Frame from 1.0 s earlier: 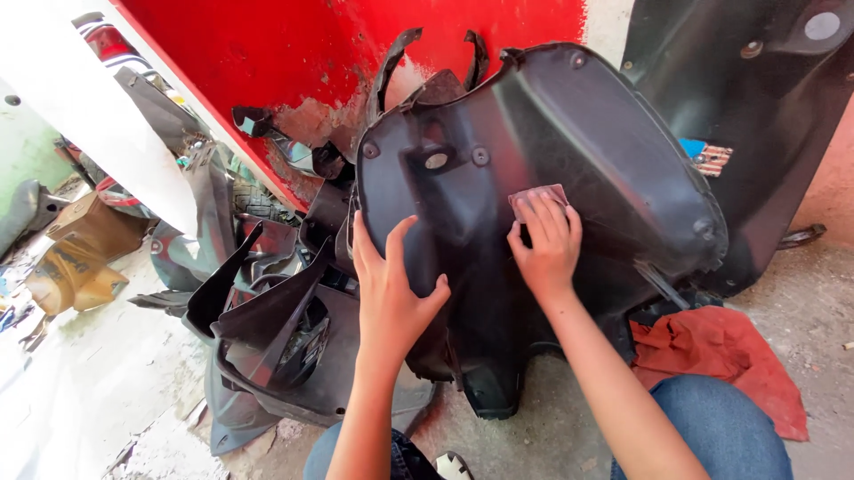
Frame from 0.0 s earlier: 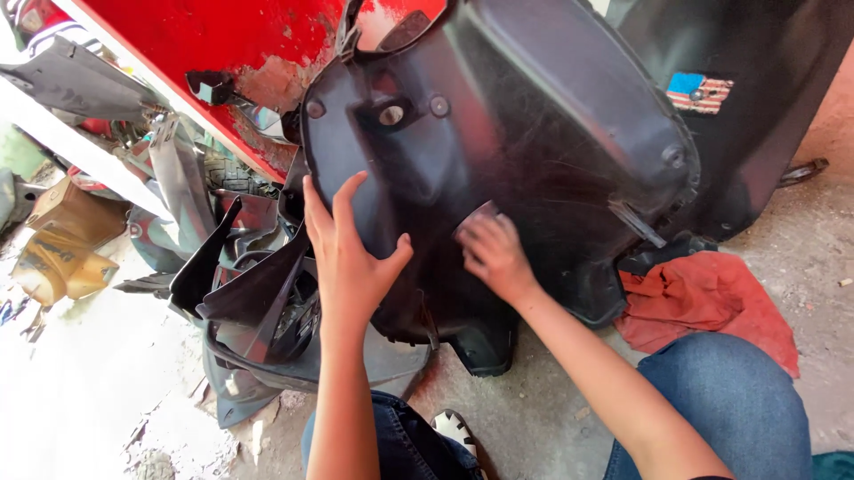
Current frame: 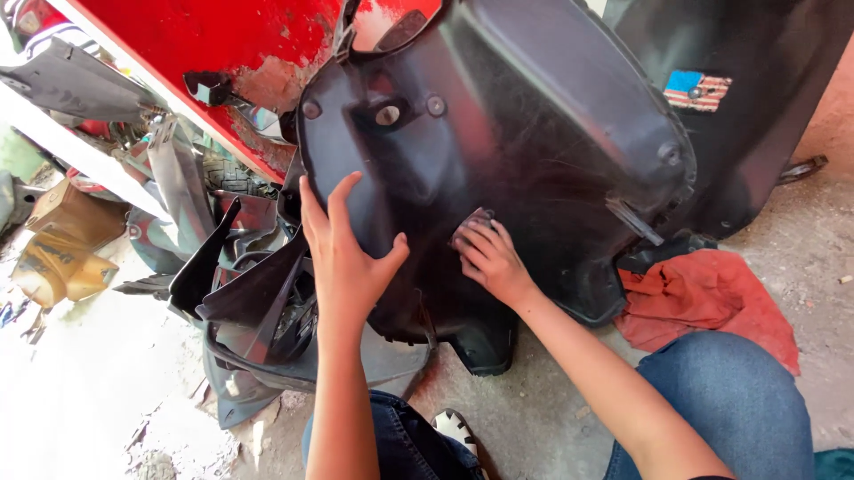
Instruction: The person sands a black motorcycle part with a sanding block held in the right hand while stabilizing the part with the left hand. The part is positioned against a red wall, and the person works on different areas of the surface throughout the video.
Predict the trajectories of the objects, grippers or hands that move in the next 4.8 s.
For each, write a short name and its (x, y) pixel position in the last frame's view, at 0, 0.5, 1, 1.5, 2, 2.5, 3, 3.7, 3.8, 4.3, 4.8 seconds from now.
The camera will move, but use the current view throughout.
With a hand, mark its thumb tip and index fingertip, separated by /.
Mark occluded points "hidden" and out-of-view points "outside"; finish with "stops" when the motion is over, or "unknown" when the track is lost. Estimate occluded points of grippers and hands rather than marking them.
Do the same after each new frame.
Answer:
small piece of sandpaper: (474, 224) (483, 223) (510, 209) (471, 268) (439, 277) (438, 276) (468, 293) (457, 299) (473, 305) (453, 292) (445, 273)
right hand: (463, 260)/(457, 243) (481, 259)/(471, 243) (496, 241)/(493, 225) (467, 289)/(467, 271) (433, 298)/(431, 278) (434, 292)/(434, 274) (461, 302)/(463, 289) (451, 308)/(454, 295) (468, 312)/(469, 301) (453, 301)/(449, 291) (439, 287)/(441, 273)

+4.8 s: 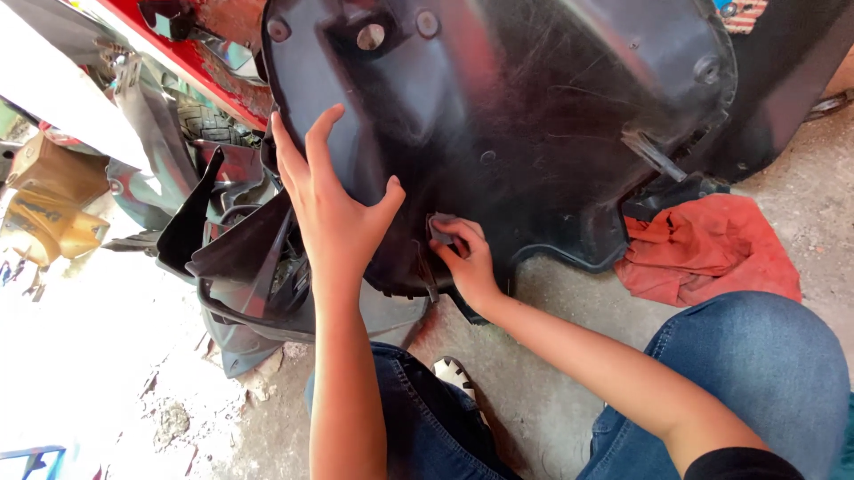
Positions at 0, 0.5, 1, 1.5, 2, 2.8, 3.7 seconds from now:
small piece of sandpaper: (442, 229) (444, 234) (460, 241) (438, 227) (422, 213) (439, 256) (417, 255)
left hand: (392, 180)/(334, 109) (388, 172)/(327, 115) (346, 154)/(310, 122) (357, 156)/(312, 123) (352, 149)/(310, 115) (378, 151)/(335, 95) (379, 164)/(353, 107)
right hand: (435, 244)/(438, 229) (438, 245)/(442, 231) (451, 248)/(454, 239) (429, 237)/(430, 222) (425, 232)/(420, 214) (445, 254)/(436, 243) (425, 269)/(416, 248)

